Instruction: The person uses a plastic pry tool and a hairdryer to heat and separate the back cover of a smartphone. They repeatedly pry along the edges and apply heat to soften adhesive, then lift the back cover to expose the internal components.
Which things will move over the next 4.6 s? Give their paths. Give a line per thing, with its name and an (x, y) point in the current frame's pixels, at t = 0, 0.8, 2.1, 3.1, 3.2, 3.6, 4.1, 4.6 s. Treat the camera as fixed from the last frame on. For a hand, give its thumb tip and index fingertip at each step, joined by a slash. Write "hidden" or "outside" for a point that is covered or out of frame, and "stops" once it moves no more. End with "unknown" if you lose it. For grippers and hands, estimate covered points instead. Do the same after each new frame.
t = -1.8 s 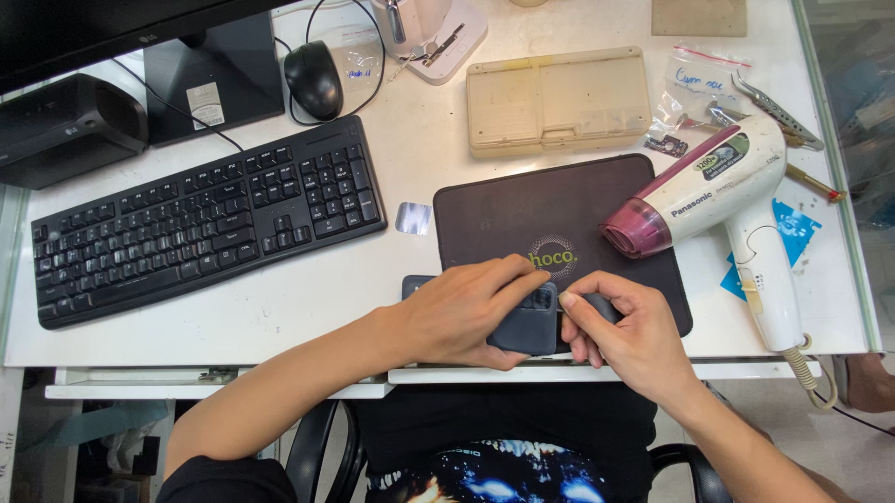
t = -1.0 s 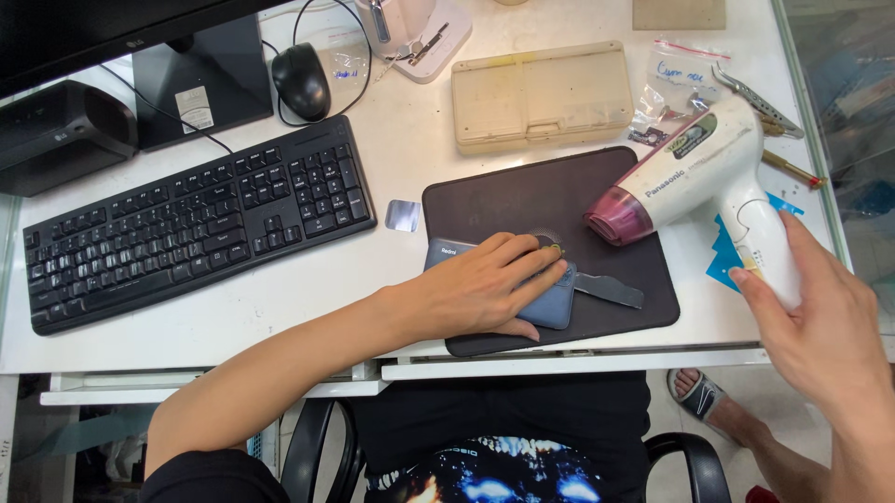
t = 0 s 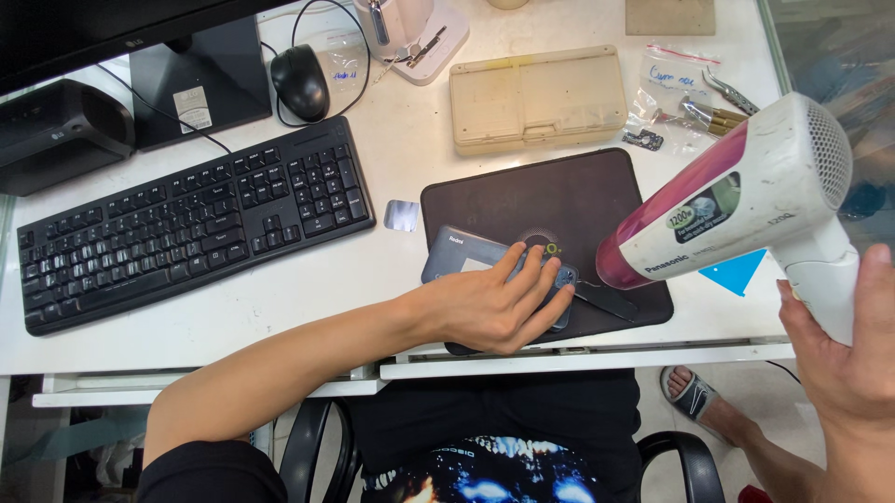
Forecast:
white and pink Panasonic hairdryer: (748, 207) (738, 207) (729, 205) stops
dark blue smartphone: (498, 277) (513, 285) stops
dark blue phone back cover: (495, 275) (513, 285) stops
left hand: (534, 315)/(561, 277) (485, 320)/(514, 244) (509, 336)/(525, 251) (449, 284)/(477, 234) (447, 289)/(473, 239) (487, 321)/(482, 239) (489, 317)/(493, 244) (492, 326)/(512, 241)
right hand: (794, 287)/(872, 255) (789, 292)/(865, 257) (780, 292)/(855, 259) (778, 293)/(854, 263) stops

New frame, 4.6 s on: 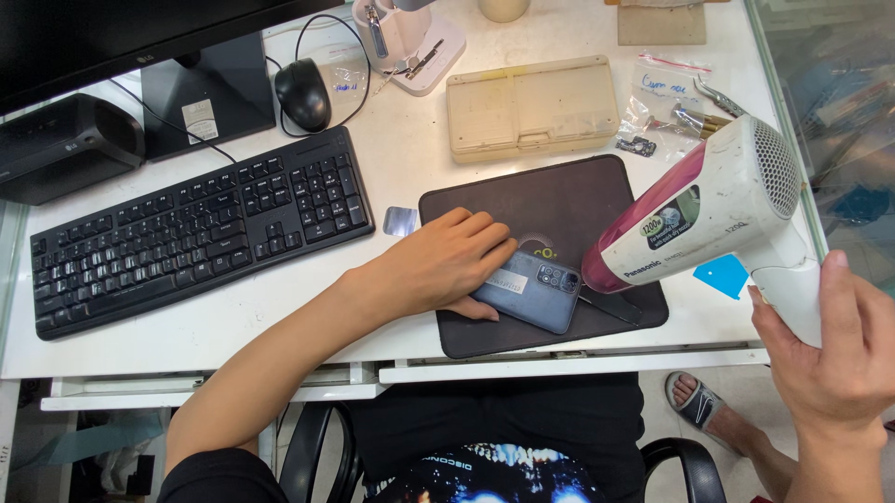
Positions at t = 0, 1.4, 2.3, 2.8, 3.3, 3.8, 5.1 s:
white and pink Panasonic hairdryer: (709, 208) (718, 211) (728, 198) (724, 198) (739, 178) (732, 176) (707, 162)
left hand: (487, 327)/(506, 244) (523, 284)/(512, 262) (537, 318)/(536, 247) (537, 324)/(539, 244) (522, 335)/(538, 242) (513, 272)/(519, 251) (511, 336)/(520, 247)
right hand: (768, 293)/(831, 260) (771, 296)/(842, 265) (783, 287)/(853, 254) (780, 282)/(855, 245) (781, 267)/(858, 242) (780, 267)/(849, 236) (748, 249)/(820, 215)

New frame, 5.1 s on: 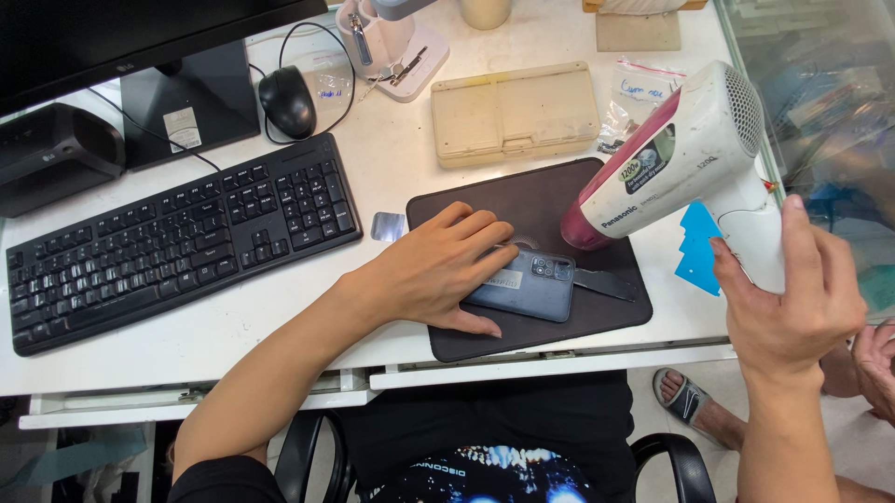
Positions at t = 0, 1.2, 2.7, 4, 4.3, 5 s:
white and pink Panasonic hairdryer: (682, 162) (681, 169) (647, 174) stops
black pry tool: (606, 284) (606, 284) (538, 279) (531, 266) (524, 265) (540, 281)
dark blue smartphone: (505, 281) (499, 284) (445, 291) (443, 297) (438, 297) (443, 288)
dark blue phone back cover: (505, 281) (499, 284) (448, 294) (448, 299) (443, 301) (444, 290)
left hand: (500, 336)/(505, 248) (499, 330)/(513, 244) (462, 333)/(473, 249) (468, 333)/(468, 254) (463, 336)/(469, 253) (454, 335)/(471, 258)
right hand: (724, 245)/(789, 210) (728, 249)/(787, 214) (513, 283)/(517, 296) (508, 273)/(510, 285) (500, 271)/(514, 282) (530, 292)/(526, 282)

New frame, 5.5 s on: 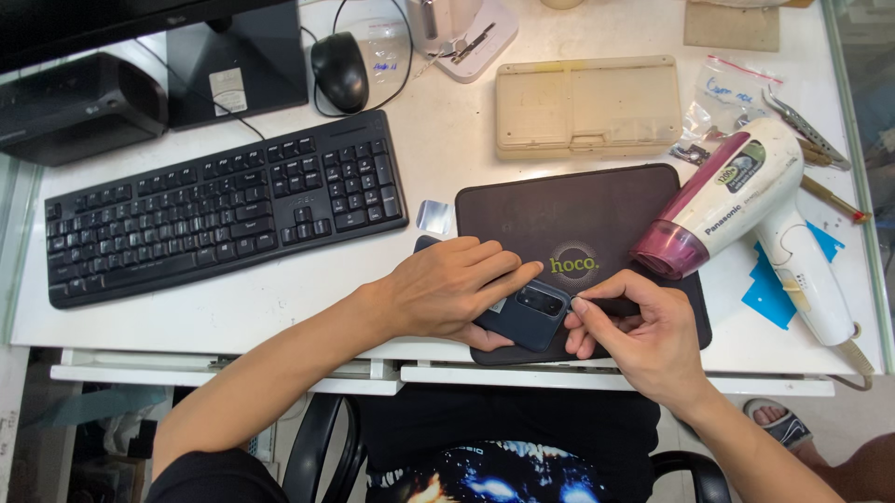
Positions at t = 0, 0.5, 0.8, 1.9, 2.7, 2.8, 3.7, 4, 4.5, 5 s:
black pry tool: (614, 305) (601, 293) (590, 287) (598, 288) (564, 263) (561, 261) (539, 254) (558, 254) (580, 271) (601, 285)
left hand: (503, 348)/(534, 269) (495, 352)/(531, 273) (492, 352)/(534, 275) (495, 348)/(538, 264) (496, 349)/(531, 264) (496, 348)/(532, 258) (504, 355)/(507, 273) (505, 355)/(508, 274) (503, 358)/(512, 274) (504, 352)/(521, 277)
right hand: (580, 309)/(579, 307) (573, 305)/(575, 311) (554, 302)/(566, 305) (567, 294)/(570, 301) (540, 283)/(553, 282) (537, 281)/(552, 283) (520, 269)/(526, 270) (531, 279)/(546, 287) (550, 291)/(566, 303) (572, 297)/(579, 309)

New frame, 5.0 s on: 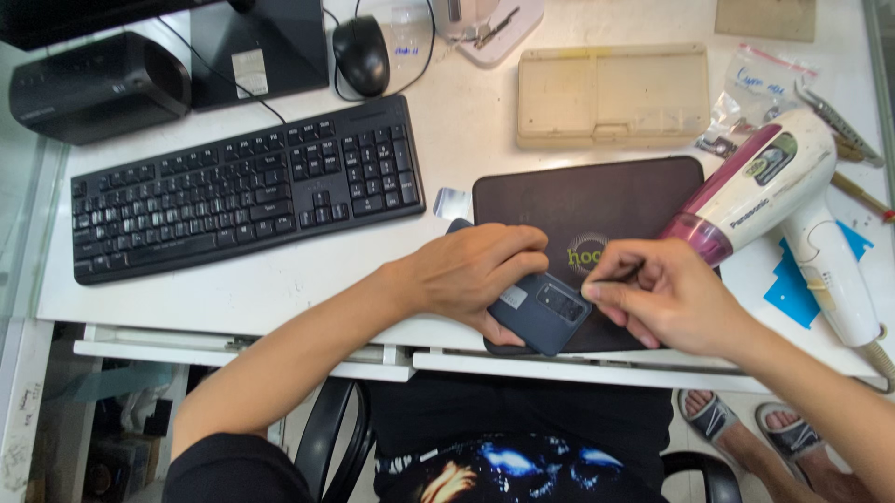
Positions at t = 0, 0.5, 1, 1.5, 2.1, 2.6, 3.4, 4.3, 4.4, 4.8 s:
black pry tool: (620, 277) (633, 294) (643, 305) (637, 309) (642, 301) (638, 291) (618, 296) (609, 295) stops
left hand: (518, 343)/(538, 267) (518, 339)/(536, 262) (532, 340)/(537, 261) (538, 333)/(539, 255) (550, 333)/(541, 250) (553, 332)/(538, 255) (545, 300)/(550, 262) (550, 298)/(562, 262) (549, 297)/(558, 261) (539, 303)/(547, 264)
right hand: (589, 289)/(596, 300) (601, 294)/(598, 301) (612, 300)/(607, 302) (606, 304)/(599, 307) (608, 292)/(605, 303) (606, 290)/(603, 297) (591, 300)/(587, 300) (585, 299)/(587, 292) stops

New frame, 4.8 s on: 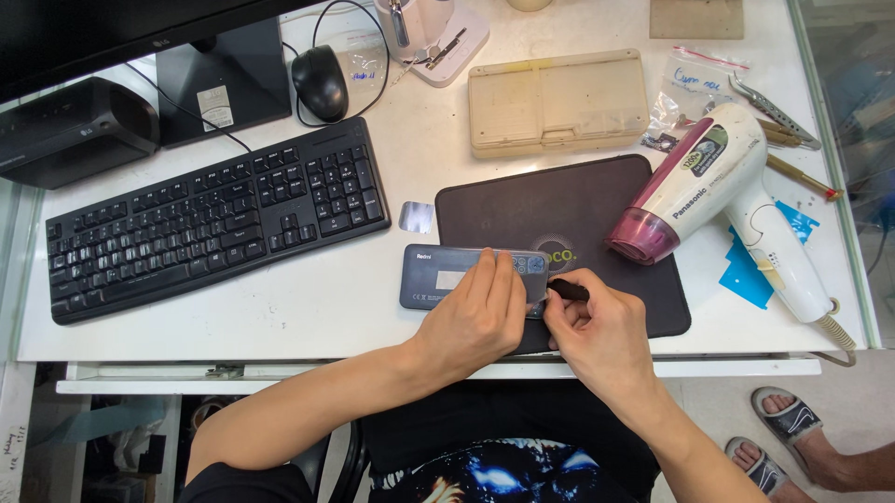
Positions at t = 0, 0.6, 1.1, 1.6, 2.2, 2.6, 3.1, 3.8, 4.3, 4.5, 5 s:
dark blue phone back cover: (473, 278) (472, 275) (472, 276) (469, 275) (468, 276) (467, 267) (474, 249) (484, 224) (486, 230) (484, 229) (437, 210)
left hand: (504, 300)/(506, 262) (486, 300)/(496, 265) (493, 312)/(492, 252) (468, 292)/(486, 248) (466, 281)/(484, 244) (468, 276)/(481, 262) (484, 258)/(477, 248) (497, 234)/(497, 218) (491, 244)/(474, 228) (486, 243)/(468, 228) (462, 211)/(473, 182)
right hand: (545, 295)/(548, 288) (544, 295)/(549, 286) (545, 295)/(552, 286) (545, 297)/(551, 286) (545, 298)/(551, 285) (542, 298)/(550, 285) (544, 296)/(551, 285) (572, 290)/(586, 269) (522, 295)/(566, 237) (518, 286)/(536, 237) (530, 281)/(535, 257)

